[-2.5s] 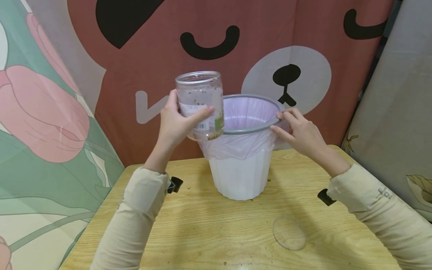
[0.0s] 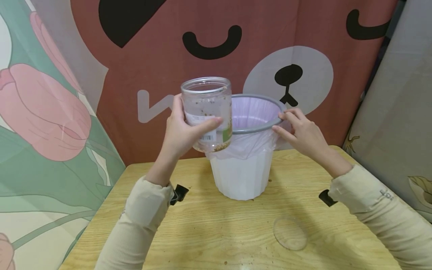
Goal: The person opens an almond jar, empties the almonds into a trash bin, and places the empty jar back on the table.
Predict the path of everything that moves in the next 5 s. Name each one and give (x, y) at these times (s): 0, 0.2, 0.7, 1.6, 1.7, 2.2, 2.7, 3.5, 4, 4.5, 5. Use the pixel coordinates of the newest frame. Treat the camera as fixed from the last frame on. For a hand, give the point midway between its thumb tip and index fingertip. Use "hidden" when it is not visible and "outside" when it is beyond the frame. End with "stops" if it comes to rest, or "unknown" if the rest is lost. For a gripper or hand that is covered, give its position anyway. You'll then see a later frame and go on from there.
clear plastic almond jar: (207, 115) (208, 114) (210, 118) (212, 133) (213, 135) (216, 143) (217, 150) (226, 163) (229, 172) (232, 181) (233, 187)
left hand: (208, 107) (209, 107) (212, 111) (212, 127) (213, 129) (215, 138) (217, 146) (228, 162) (232, 171) (234, 181) (236, 186)

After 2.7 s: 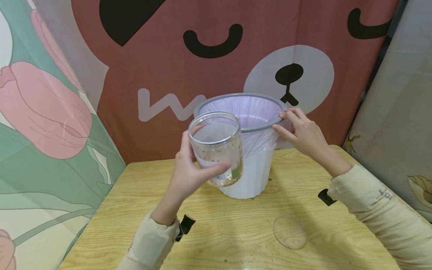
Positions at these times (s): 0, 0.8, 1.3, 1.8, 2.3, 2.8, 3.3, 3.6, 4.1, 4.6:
clear plastic almond jar: (218, 149) (227, 162) (230, 171) (232, 180) (233, 186) (234, 191) (238, 196) (239, 199) (241, 203) (241, 207)
left hand: (218, 145) (229, 161) (233, 170) (234, 180) (236, 185) (237, 190) (240, 194) (241, 197) (242, 204) (243, 206)

